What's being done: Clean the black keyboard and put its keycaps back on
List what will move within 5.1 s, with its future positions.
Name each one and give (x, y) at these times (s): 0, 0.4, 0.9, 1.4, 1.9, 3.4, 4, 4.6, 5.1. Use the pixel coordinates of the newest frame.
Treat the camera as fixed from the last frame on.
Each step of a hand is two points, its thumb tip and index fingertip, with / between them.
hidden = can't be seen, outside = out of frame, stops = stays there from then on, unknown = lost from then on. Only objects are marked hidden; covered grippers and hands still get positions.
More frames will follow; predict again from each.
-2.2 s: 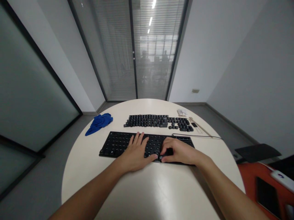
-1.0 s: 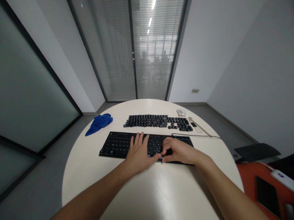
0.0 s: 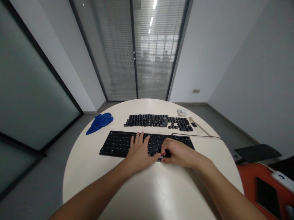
black keyboard base: (147, 146) (147, 146) (146, 146) (146, 147) (146, 147) (140, 146) stops
black keycap: (161, 157) (161, 157) (155, 154) (155, 154) (155, 154) (155, 154) (155, 154) (155, 154) hidden
black keycap: (170, 126) (170, 126) (170, 126) (168, 126) (167, 129) (160, 154) (159, 154) (159, 156) (161, 157)
right hand: (164, 160)/(164, 157) (163, 161)/(164, 156) (171, 130)/(169, 130) (171, 129)/(168, 125) (169, 129)/(167, 128) (162, 157)/(158, 154) (161, 156)/(158, 153) (161, 159)/(158, 157) (163, 161)/(158, 152)

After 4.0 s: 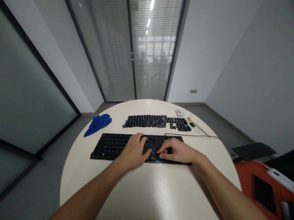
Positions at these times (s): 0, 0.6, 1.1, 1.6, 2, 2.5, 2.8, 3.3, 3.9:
black keycap: (158, 156) (158, 158) (160, 158) (163, 158) (166, 160) (164, 160) stops
left hand: (150, 149)/(148, 141) (150, 150)/(149, 141) (158, 157)/(151, 139) (161, 157)/(152, 138) (163, 158)/(156, 138) (162, 156)/(154, 138) stops
right hand: (160, 157)/(157, 155) (160, 161)/(157, 158) (162, 163)/(158, 154) (164, 164)/(160, 154) (167, 165)/(162, 154) (165, 166)/(161, 155) (165, 164)/(160, 154) (163, 164)/(159, 155) (163, 164)/(163, 157)

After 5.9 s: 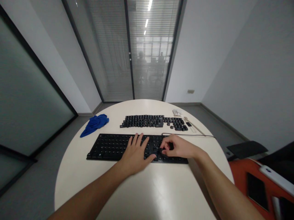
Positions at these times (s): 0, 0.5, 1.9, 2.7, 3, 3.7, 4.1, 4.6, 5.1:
black keycap: (162, 150) (162, 155) (162, 157) (161, 158) (160, 158) (159, 158) stops
right hand: (164, 153)/(163, 152) (164, 157)/(163, 156) (163, 160)/(165, 158) (162, 161)/(164, 159) (162, 159)/(163, 158) (160, 161)/(163, 160) (161, 159)/(162, 159) (174, 128)/(170, 125) (168, 130)/(165, 127)

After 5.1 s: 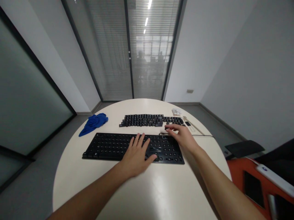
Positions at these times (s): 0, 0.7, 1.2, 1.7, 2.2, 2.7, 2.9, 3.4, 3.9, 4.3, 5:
black keycap: (167, 129) (162, 152) (161, 156) (161, 157) (166, 157) (166, 158) (160, 160) stops
black keycap: (168, 123) (168, 123) (168, 123) (168, 123) (168, 123) (168, 123) (168, 123) (166, 124) (167, 126) (168, 125) (156, 151)
right hand: (167, 129)/(164, 126) (164, 156)/(161, 152) (163, 159)/(162, 155) (162, 162)/(163, 155) (166, 162)/(165, 155) (168, 160)/(165, 156) (165, 146)/(163, 146) (168, 128)/(166, 120) (169, 130)/(166, 125) (169, 126)/(166, 123) (157, 152)/(154, 150)

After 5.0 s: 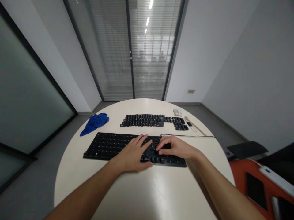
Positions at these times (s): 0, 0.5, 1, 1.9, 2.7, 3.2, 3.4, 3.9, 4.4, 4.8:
black keyboard base: (134, 149) (134, 149) (134, 149) (134, 149) (134, 149) (134, 149) (134, 149) (132, 147) (129, 146) (129, 146)
wide black keycap: (179, 129) (179, 129) (179, 129) (179, 129) (180, 129) (180, 128) (180, 128) (173, 129) (166, 151) (163, 155)
right hand: (159, 153)/(156, 151) (157, 155)/(155, 154) (158, 156)/(154, 158) (159, 156)/(152, 144) (171, 133)/(167, 131) (181, 130)/(179, 126) (180, 130)/(178, 128) (173, 130)/(171, 129) (168, 153)/(164, 150) (165, 158)/(160, 155)

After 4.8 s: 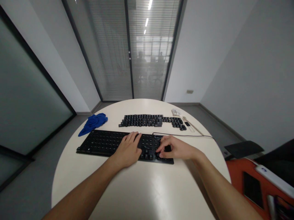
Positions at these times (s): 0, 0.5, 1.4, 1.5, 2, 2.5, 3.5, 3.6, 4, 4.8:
black keycap: (181, 129) (181, 129) (181, 129) (181, 129) (181, 129) (181, 129) (182, 129) (182, 129) (179, 130) (166, 155)
left hand: (138, 148)/(141, 134) (138, 148)/(141, 135) (155, 154)/(149, 137) stops
right hand: (160, 156)/(156, 154) (160, 160)/(155, 156) (163, 162)/(161, 157) (163, 162)/(161, 158) (163, 164)/(163, 158) (164, 145)/(164, 146) (184, 130)/(182, 128) (184, 130)/(183, 128) (180, 131)/(179, 130) (168, 158)/(165, 156)

